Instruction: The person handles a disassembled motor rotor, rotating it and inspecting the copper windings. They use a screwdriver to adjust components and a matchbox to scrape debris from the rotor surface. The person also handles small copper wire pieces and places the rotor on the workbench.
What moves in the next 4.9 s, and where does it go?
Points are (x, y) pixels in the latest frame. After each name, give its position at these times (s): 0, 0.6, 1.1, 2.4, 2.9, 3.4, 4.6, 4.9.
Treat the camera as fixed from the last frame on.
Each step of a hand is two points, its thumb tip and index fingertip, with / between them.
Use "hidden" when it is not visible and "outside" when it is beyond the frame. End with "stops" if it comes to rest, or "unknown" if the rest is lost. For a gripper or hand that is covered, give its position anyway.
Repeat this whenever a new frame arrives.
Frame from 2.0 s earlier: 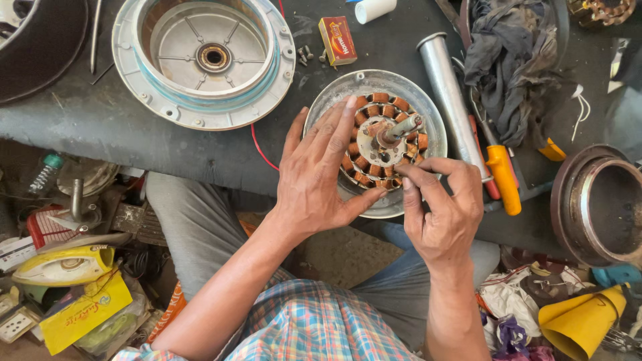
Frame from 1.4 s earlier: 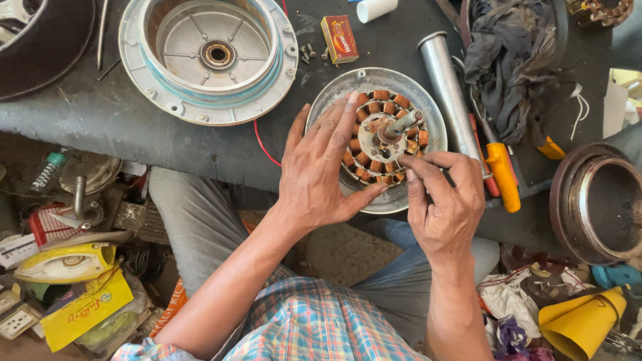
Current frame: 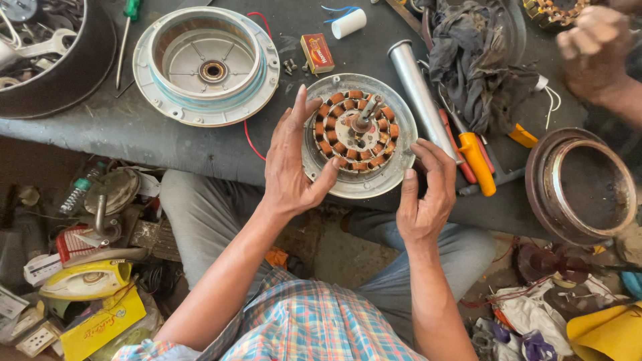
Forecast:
copper-wound motor rotor with shaft: (355, 131) (355, 131) (355, 131) (361, 140) (360, 150) (350, 125) (328, 136) (331, 140)
shallow silver motor cover plate: (355, 135) (355, 135) (355, 135) (355, 135) (355, 135) (348, 160) (411, 76) (407, 80)
left hand: (335, 160)/(296, 90) (314, 164)/(277, 105) outside (421, 68)/(429, 59) (437, 51)/(440, 81) outside/(420, 7) (212, 51)/(269, 48) (214, 54)/(271, 53)
right hand: (410, 167)/(414, 145) (417, 173)/(422, 151) (389, 177)/(391, 158) (429, 187)/(437, 163) (423, 196)/(432, 169) (363, 222)/(384, 206) (433, 146)/(429, 113) (426, 152)/(426, 117)

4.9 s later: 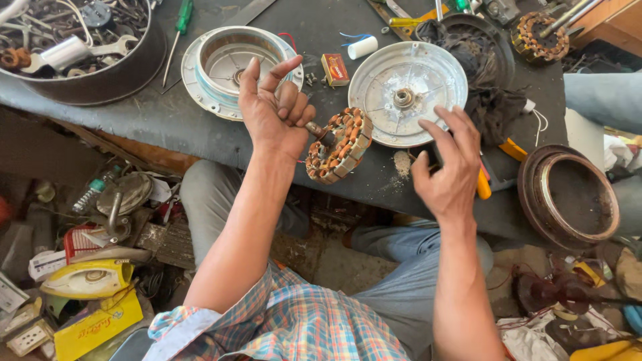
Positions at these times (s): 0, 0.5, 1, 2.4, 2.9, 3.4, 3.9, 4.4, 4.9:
copper-wound motor rotor with shaft: (339, 145) (347, 157) (358, 161) (367, 234) stops
left hand: (250, 60)/(296, 63) (264, 78)/(310, 77) (298, 109)/(315, 69) (359, 289)/(334, 206) (355, 289)/(332, 206) (352, 289)/(322, 202) (348, 286)/(317, 203) (348, 285)/(317, 202) (346, 281)/(316, 202)
right hand: (424, 154)/(424, 122) (325, 207)/(381, 120) (352, 205)/(391, 116) (421, 233)/(375, 203) (421, 234)/(373, 204) (424, 246)/(374, 201) (424, 251)/(370, 203) (422, 250)/(371, 205) (418, 249)/(372, 204)

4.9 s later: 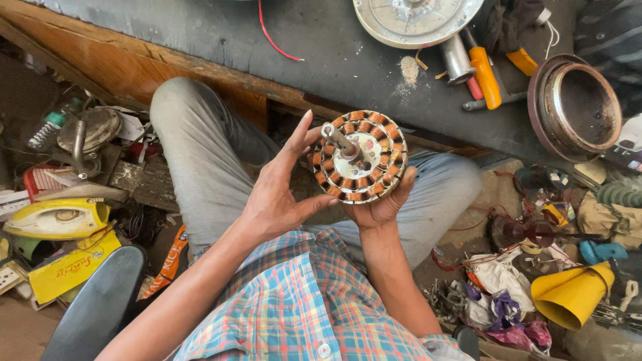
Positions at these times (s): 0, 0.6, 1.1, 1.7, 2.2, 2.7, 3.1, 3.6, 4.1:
copper-wound motor rotor with shaft: (359, 157) (369, 135) (361, 87) (340, 35) (338, 30) (337, 27) (338, 27) (334, 26) (331, 26)
left hand: (338, 205)/(306, 112) (373, 181)/(358, 118) (369, 107)/(324, 16) (319, 20)/outside (311, 4)/outside (309, 2)/outside outside (301, 3)/outside (294, 5)/outside
right hand: (416, 173)/(366, 130) (409, 138)/(378, 111) (415, 62)/(377, 49) (344, 79)/(387, 20) (349, 62)/(389, 22) (345, 58)/(386, 21) stops

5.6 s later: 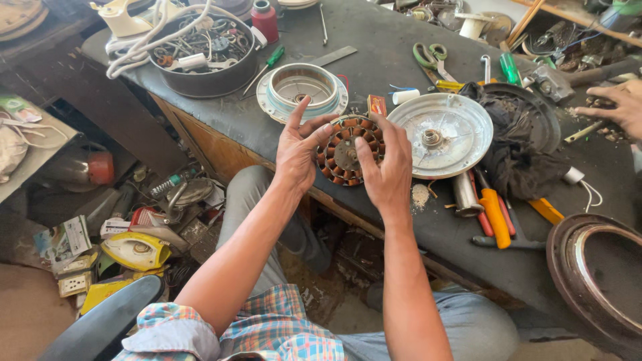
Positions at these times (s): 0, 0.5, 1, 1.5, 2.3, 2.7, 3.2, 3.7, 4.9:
copper-wound motor rotor with shaft: (350, 150) (349, 150) (348, 152) (347, 152) (365, 168) (361, 184) (367, 194) (368, 192) (370, 186)
left hand: (329, 128)/(308, 95) (327, 127)/(307, 96) (328, 128)/(308, 99) (327, 127)/(309, 98) (361, 178)/(352, 115) (358, 201)/(361, 129) (363, 227)/(374, 154) (367, 236)/(383, 163) (365, 233)/(388, 168)
right hand: (359, 140)/(374, 114) (342, 125)/(350, 112) (345, 124)/(351, 115) (345, 123)/(354, 112) (372, 173)/(388, 158) (370, 196)/(387, 181) (380, 203)/(390, 201) (385, 216)/(392, 207) (437, 185)/(447, 184)

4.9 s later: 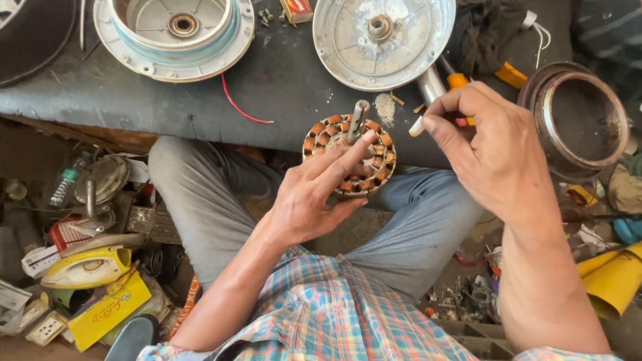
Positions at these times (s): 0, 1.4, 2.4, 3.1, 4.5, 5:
copper-wound motor rotor with shaft: (349, 154) (339, 115) (335, 105) (328, 103) (367, 120) (403, 132)
small white insulation piece: (417, 126) (401, 142) (401, 142) (401, 142) hidden hidden
left hand: (360, 204)/(370, 131) (350, 130)/(306, 9) (324, 57)/outside (311, 53)/outside (393, 171)/(296, 38) (414, 197)/(360, 41)
right hand: (430, 123)/(440, 115) (376, 111)/(372, 95) (356, 43)/(347, 48) (335, 40)/(335, 49) (394, 60)/(375, 69) (452, 78)/(419, 79)

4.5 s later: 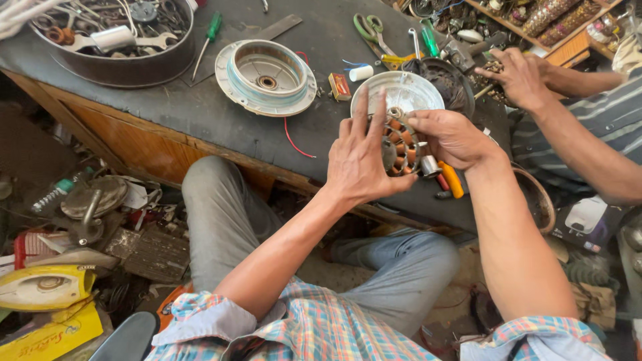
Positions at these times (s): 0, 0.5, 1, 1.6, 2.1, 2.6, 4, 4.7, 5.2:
copper-wound motor rotor with shaft: (395, 146) (415, 158) (412, 158) (409, 157) (407, 155) (410, 152) (412, 159) stops
left hand: (409, 177)/(379, 89) (420, 195)/(413, 96) (416, 196)/(413, 98) (407, 193)/(407, 100) (407, 190)/(402, 97) (412, 185)/(405, 96) (412, 195)/(413, 104) (406, 195)/(413, 107) (406, 195)/(414, 108)
right hand: (413, 118)/(398, 123) (442, 135)/(421, 136) (438, 135)/(415, 136) (433, 141)/(415, 138) (431, 145)/(416, 138) (434, 146)/(417, 136) (433, 149)/(415, 137) (428, 152)/(418, 143) (430, 153)/(422, 143)

